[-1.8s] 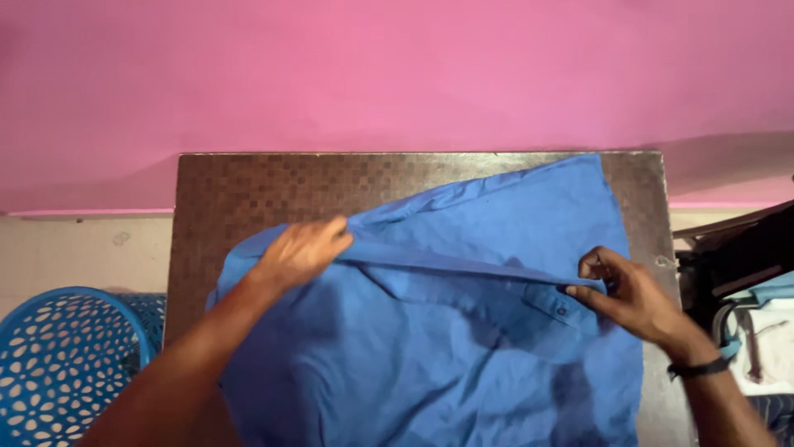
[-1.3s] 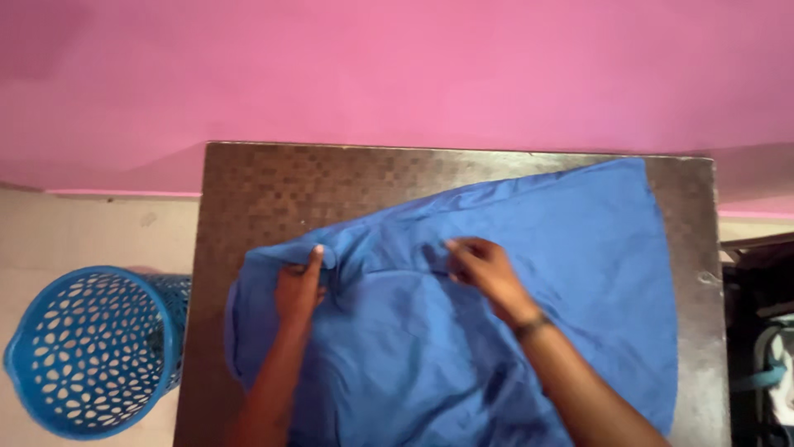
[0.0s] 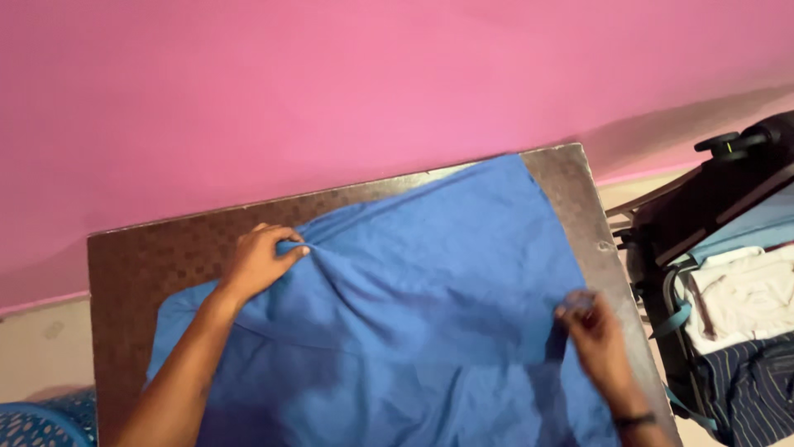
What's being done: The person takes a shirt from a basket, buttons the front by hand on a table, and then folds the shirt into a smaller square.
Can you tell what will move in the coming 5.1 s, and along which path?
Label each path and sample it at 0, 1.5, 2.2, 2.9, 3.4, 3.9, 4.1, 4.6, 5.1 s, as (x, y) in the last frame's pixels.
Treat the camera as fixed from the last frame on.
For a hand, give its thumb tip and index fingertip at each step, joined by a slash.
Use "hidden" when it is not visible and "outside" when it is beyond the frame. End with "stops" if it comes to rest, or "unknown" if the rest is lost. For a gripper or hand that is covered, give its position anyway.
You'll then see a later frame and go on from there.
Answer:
blue button-up shirt: (397, 341) (409, 347) (375, 311) (365, 330) (397, 308) (374, 335) (376, 322) (395, 308) (398, 286)
left hand: (307, 252)/(300, 243) (312, 357)/(304, 333) outside outside/(227, 443) (273, 442)/(256, 431) outside/(353, 445) (420, 438)/(392, 423) outside (327, 401)/(308, 382)
right hand: (556, 312)/(565, 300) (538, 359)/(537, 342) outside (511, 402)/(495, 393) outside/(385, 440) (499, 336)/(505, 323) (505, 287)/(488, 251) (563, 282)/(560, 275) (469, 446)/(462, 444)

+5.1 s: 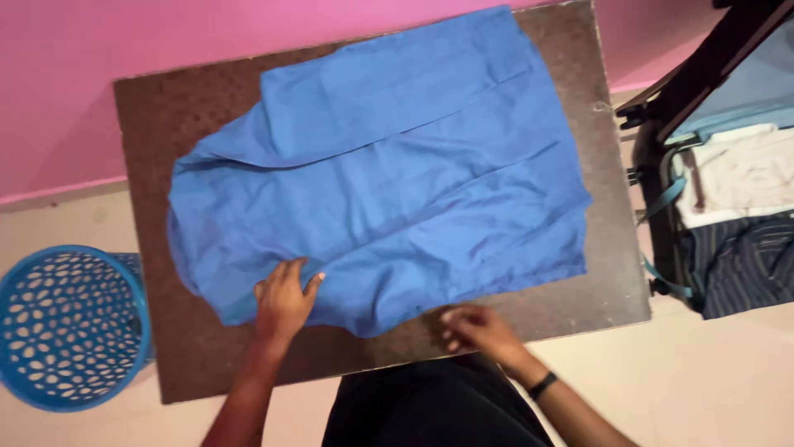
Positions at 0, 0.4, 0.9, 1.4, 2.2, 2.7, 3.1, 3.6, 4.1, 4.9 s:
blue button-up shirt: (391, 184) (396, 179) (382, 216) (372, 227) (382, 210) (383, 220) (380, 224) (380, 224) (369, 235) (367, 218)
left hand: (321, 276)/(304, 260) (306, 279)/(293, 273) (395, 364)/(389, 335) (377, 356)/(385, 346) (388, 321)/(366, 283) (373, 324)/(351, 289) (293, 252)/(272, 228) (295, 163)/(269, 132) (263, 154)/(251, 158) (325, 157)/(306, 122)
right hand: (450, 317)/(445, 317) (382, 344)/(388, 352) (563, 231)/(568, 238) (597, 242)/(595, 251) (375, 296)/(375, 253) (502, 255)/(519, 220) (460, 195)/(454, 196) (488, 107)/(507, 99) (515, 103)/(528, 94) (367, 146)/(366, 103)

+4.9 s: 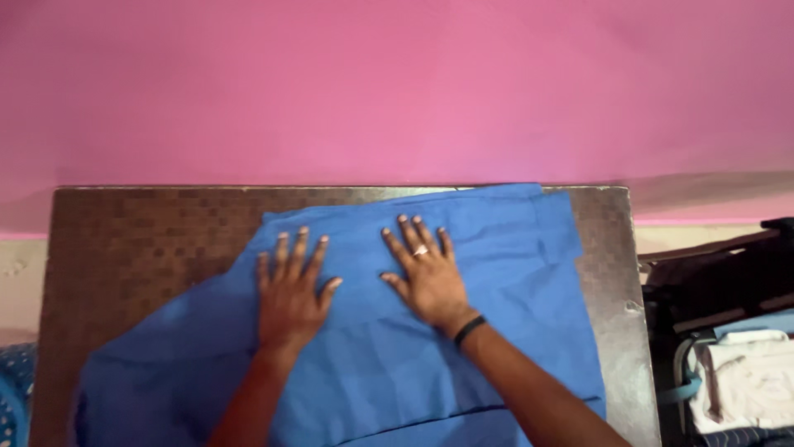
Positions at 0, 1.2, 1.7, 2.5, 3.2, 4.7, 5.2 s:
blue button-up shirt: (372, 341) (373, 336) (388, 331) (389, 354) (382, 364) (382, 358) (374, 356)
left hand: (339, 279)/(324, 238) outside outside outside (335, 446)/(325, 426) (421, 446)/(407, 403) outside/(347, 424)
right hand: (390, 273)/(395, 226) outside/(563, 418) outside outside (592, 368)/(593, 354) (453, 435)/(466, 384) (505, 418)/(517, 370)

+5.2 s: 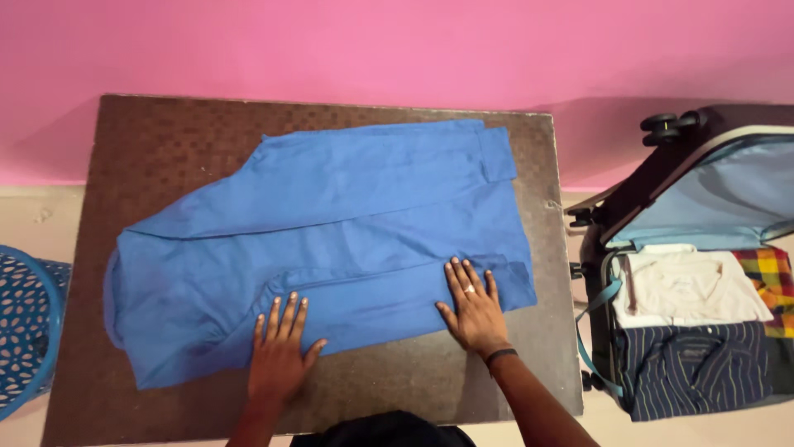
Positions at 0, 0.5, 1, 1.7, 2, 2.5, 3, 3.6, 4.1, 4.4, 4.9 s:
blue button-up shirt: (329, 248) (337, 249) (336, 256) (329, 258) (335, 251) (332, 265) (339, 266) (315, 279) (330, 265) (340, 256) (367, 262)
left hand: (324, 337)/(301, 297) (353, 337)/(333, 294) (405, 339)/(383, 295) (369, 337)/(343, 297) (322, 341)/(290, 302) (294, 223)/(284, 196) (284, 181)/(287, 163) (300, 246)/(303, 221) (313, 243)/(295, 207) (329, 217)/(317, 190) (470, 184)/(483, 158)
right hand: (435, 302)/(447, 263) (402, 319)/(409, 279) (409, 319)/(434, 274) (387, 337)/(411, 289) (450, 321)/(472, 279) (472, 192)/(471, 169) (471, 163)/(465, 149) (470, 216)/(457, 193) (435, 200)/(454, 162) (512, 210)/(529, 197) (495, 272)/(517, 268)

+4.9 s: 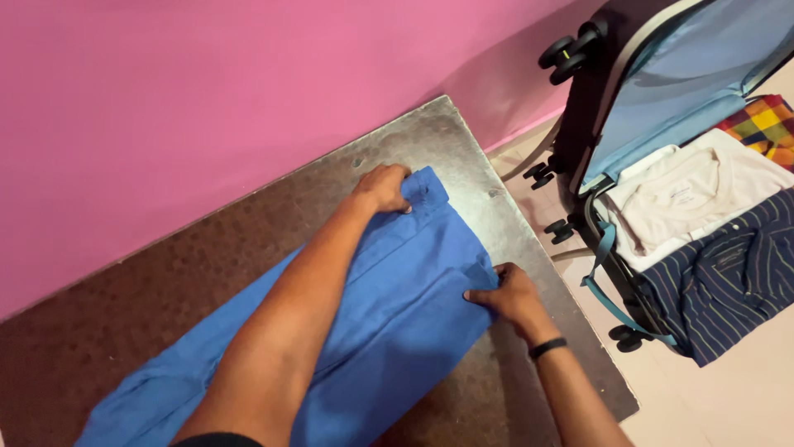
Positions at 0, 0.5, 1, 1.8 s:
blue button-up shirt: (335, 341) (360, 315) (317, 337) (367, 335)
left hand: (407, 213)/(409, 179) (390, 170)/(404, 147) (276, 264)/(295, 247) (366, 275)/(358, 237)
right hand: (468, 295)/(493, 275) (506, 246)/(512, 217) (388, 383)/(387, 353) (412, 266)/(409, 229)

